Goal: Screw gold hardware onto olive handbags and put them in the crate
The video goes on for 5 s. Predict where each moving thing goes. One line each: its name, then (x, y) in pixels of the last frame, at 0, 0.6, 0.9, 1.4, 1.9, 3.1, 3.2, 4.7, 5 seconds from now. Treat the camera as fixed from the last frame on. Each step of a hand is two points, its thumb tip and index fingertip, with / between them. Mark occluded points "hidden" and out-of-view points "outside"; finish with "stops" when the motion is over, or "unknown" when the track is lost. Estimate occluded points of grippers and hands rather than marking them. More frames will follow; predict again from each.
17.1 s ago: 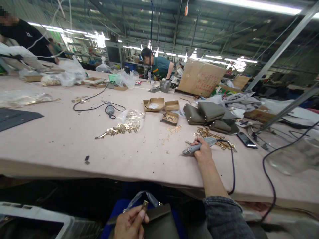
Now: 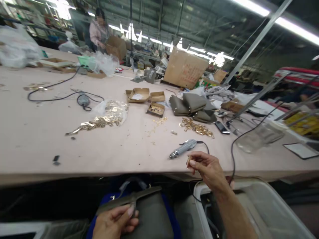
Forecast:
olive handbag: hidden (132, 235) (131, 235) (128, 236) (129, 236) (133, 236) (133, 237) (94, 230) (99, 227)
gold clasp fitting: (188, 161) (132, 213) (131, 219) (128, 220) (129, 214) (132, 204) (134, 203) (122, 202) hidden
right hand: (191, 162)/(189, 156) (132, 209)/(131, 208) (130, 211)/(129, 211) (134, 213)/(126, 210) (135, 211)/(133, 221) (135, 196)/(140, 209) (137, 194)/(141, 207) (122, 195)/(128, 206) (109, 154)/(115, 159)

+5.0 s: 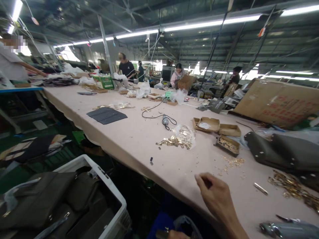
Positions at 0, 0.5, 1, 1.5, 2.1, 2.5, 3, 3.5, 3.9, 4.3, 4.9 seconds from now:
gold clasp fitting: hidden hidden hidden (194, 235) outside outside outside outside outside outside outside
gold slotted plate: hidden hidden (188, 175) (201, 236) (201, 235) (200, 235) (199, 238) (198, 238) (199, 237) outside outside
right hand: (197, 176)/(198, 184) (187, 147)/(187, 146) (189, 170)/(190, 174) (204, 231)/(202, 231) (203, 231)/(200, 231) (202, 229)/(198, 229) (204, 237)/(198, 228) outside/(196, 228) outside/(196, 229) outside/(200, 234) outside/(201, 238)

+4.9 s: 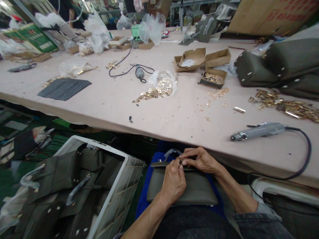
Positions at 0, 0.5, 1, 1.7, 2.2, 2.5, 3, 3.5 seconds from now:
grey electric screwdriver: (258, 131) (258, 131) (258, 131) (258, 131) (258, 131) (258, 131) (251, 135) hidden
left hand: (183, 166)/(187, 162) (181, 167)/(186, 163) (182, 165)/(186, 169) (182, 161)/(183, 172) (181, 162)/(181, 173) (179, 161)/(181, 171) (179, 162)/(180, 171) (179, 164)/(180, 172)
right hand: (183, 163)/(179, 160) (182, 162)/(178, 159) (182, 162)/(176, 158) (177, 158)/(176, 161) (178, 154)/(178, 161) (194, 155)/(193, 155) (247, 117)/(278, 122) unknown

